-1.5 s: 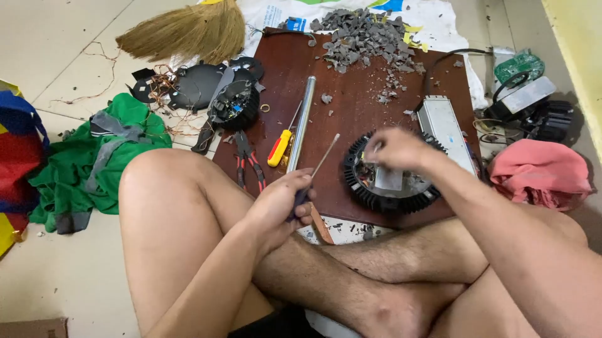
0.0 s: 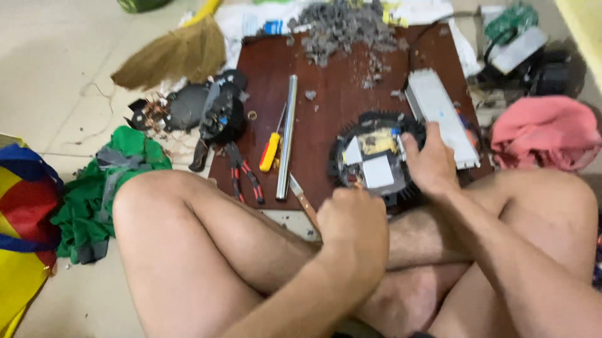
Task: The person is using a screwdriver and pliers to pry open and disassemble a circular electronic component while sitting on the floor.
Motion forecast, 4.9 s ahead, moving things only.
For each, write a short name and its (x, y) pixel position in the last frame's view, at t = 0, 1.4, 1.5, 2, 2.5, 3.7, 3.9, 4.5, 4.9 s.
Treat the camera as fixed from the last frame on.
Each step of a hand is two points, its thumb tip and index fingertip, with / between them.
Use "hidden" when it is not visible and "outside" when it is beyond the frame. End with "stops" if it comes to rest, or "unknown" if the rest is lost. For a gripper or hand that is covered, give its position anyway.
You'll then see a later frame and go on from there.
dark-handled flathead screwdriver: hidden hidden hidden (334, 196) hidden hidden hidden (311, 187) (313, 186)
left hand: (364, 214)/(366, 222) (346, 181)/(347, 184) (347, 183)/(352, 188) (319, 219)/(326, 207) (314, 195)/(313, 195) (323, 176)/(315, 183) (333, 192)/(324, 184) (311, 195)/(297, 186) (337, 175)/(321, 168)
right hand: (407, 133)/(422, 127) (398, 130)/(411, 121) (398, 130)/(410, 122) (400, 127)/(414, 129) (398, 134)/(412, 131) (394, 136)/(407, 131) (390, 139)/(404, 133) (388, 134)/(401, 129) (393, 137)/(407, 134)

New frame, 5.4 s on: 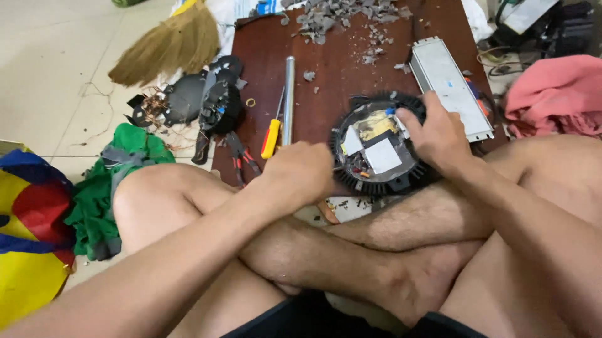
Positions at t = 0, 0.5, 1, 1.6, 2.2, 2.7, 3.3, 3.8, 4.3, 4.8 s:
round black finned housing with circuit board: (380, 146) (376, 140) (378, 129) (377, 141) (375, 142) (379, 145) (380, 143) (381, 140) (372, 156) (372, 154)
dark-handled flathead screwdriver: (316, 169) (318, 168) (314, 174) (310, 181) (331, 169) (301, 169) (317, 188) (309, 183) (302, 168) (305, 183)
left hand: (327, 173)/(316, 174) (308, 175)/(311, 179) (381, 192)/(375, 181) (307, 189)/(316, 184) (317, 189)/(322, 189) (294, 175)/(308, 170) (311, 196)/(321, 201) (300, 192)/(314, 199) (280, 158)/(275, 162) (295, 183)/(308, 186)
right hand: (400, 109)/(414, 105) (395, 106)/(411, 100) (397, 105)/(414, 99) (388, 110)/(405, 98) (385, 114)/(403, 98) (381, 113)/(397, 97) (389, 106)/(411, 102) (402, 107)/(425, 106) (380, 116)/(400, 114) (382, 113)/(401, 115)

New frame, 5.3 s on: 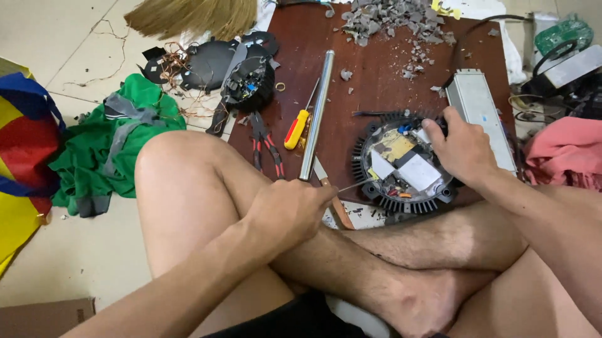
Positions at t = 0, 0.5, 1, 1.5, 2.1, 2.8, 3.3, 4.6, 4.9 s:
round black finned housing with circuit board: (404, 163) (411, 161) (405, 164) (406, 164) (408, 163) (413, 156) (424, 152) (411, 160) (412, 161)
dark-handled flathead screwdriver: (337, 192) (340, 188) (344, 184) (347, 180) (341, 185) (327, 173) (333, 152) (373, 179) (375, 179)
left hand: (313, 204)/(320, 202) (377, 170)/(376, 173) (332, 185)/(334, 183) (330, 188)/(335, 193) (326, 195)/(339, 191) (307, 182)/(321, 178) (330, 147)/(319, 161) (364, 182)/(369, 193) (366, 184)/(366, 189)
right hand: (428, 121)/(445, 135) (428, 121)/(442, 126) (430, 122)/(443, 132) (433, 123)/(445, 129) (434, 122)/(448, 134) (438, 120)/(458, 116) (439, 120)/(464, 107) (444, 126)/(462, 136) (446, 127)/(463, 137)

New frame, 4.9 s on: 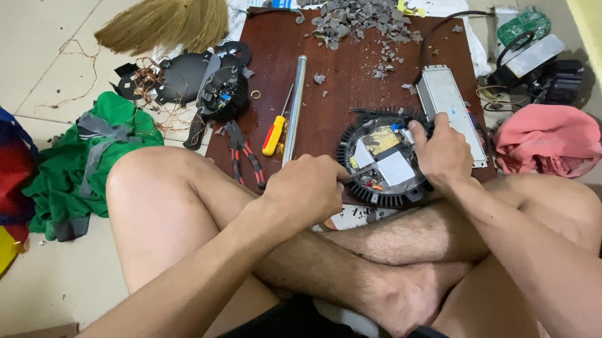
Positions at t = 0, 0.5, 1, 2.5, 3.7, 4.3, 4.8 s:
left hand: (336, 185)/(339, 189) (385, 175)/(387, 177) (368, 186)/(372, 194) (338, 191)/(343, 193) (354, 165)/(347, 165) (338, 177)/(335, 185) (340, 179)/(334, 165)

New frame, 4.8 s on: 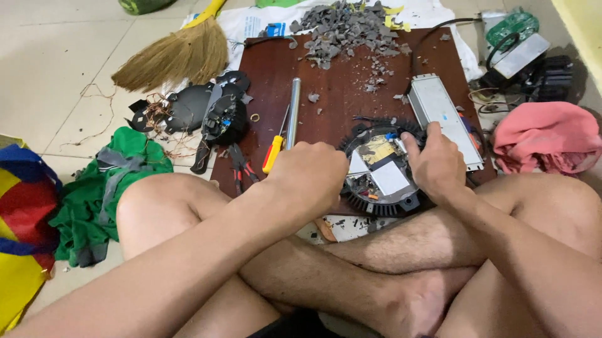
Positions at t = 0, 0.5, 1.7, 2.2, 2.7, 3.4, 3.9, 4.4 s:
round black finned housing with circuit board: (383, 168) (385, 168) (383, 167) (381, 169) (380, 155) (396, 151) (394, 155) (385, 172)
dark-handled flathead screwdriver: hidden hidden (331, 193) (338, 189) hidden hidden (330, 178) (326, 196)
left hand: (331, 191)/(324, 179) (337, 182)/(339, 177) (327, 200)/(332, 195) (332, 192)/(339, 193) (426, 175)/(414, 149) (419, 172)/(423, 164) (325, 181)/(331, 181) (317, 196)/(327, 204)
right hand: (404, 136)/(425, 141) (405, 134)/(425, 139) (405, 136)/(426, 141) (404, 137)/(425, 139) (407, 131)/(433, 139) (418, 149)/(448, 156) (408, 139)/(442, 117) (400, 141)/(413, 131)

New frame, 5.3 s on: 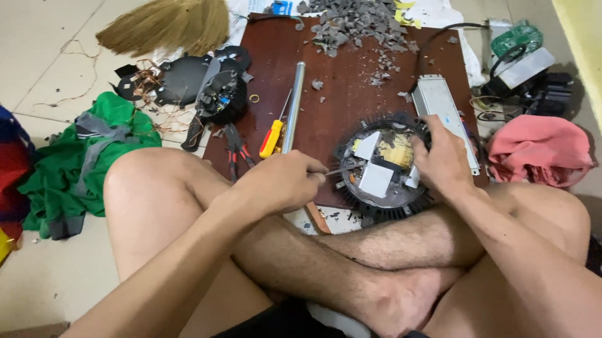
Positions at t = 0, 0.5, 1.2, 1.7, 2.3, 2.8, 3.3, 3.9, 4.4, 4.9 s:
round black finned housing with circuit board: (386, 167) (388, 169) (400, 164) (394, 165) (385, 162) (391, 153) (395, 154) (388, 156) (379, 163) (377, 160)
dark-handled flathead screwdriver: (325, 175) hidden hidden hidden (328, 157) (288, 143) (292, 149) (311, 162) (311, 170) (311, 178)
left hand: (318, 175)/(326, 182) (351, 175)/(348, 179) (363, 168)/(352, 175) (366, 181)/(363, 184) (314, 175)/(315, 172) (281, 150)/(286, 145) (289, 154)/(290, 148) (303, 168)/(308, 167) (339, 153)/(325, 169) (306, 179)/(313, 178)
right hand: (410, 143)/(414, 124) (418, 141)/(421, 124) (434, 145)/(440, 129) (429, 142)/(433, 125) (419, 136)/(429, 126) (360, 163)/(364, 150) (356, 157)/(350, 150) (413, 124)/(438, 120) (405, 136)/(415, 129) (403, 129)/(410, 123)

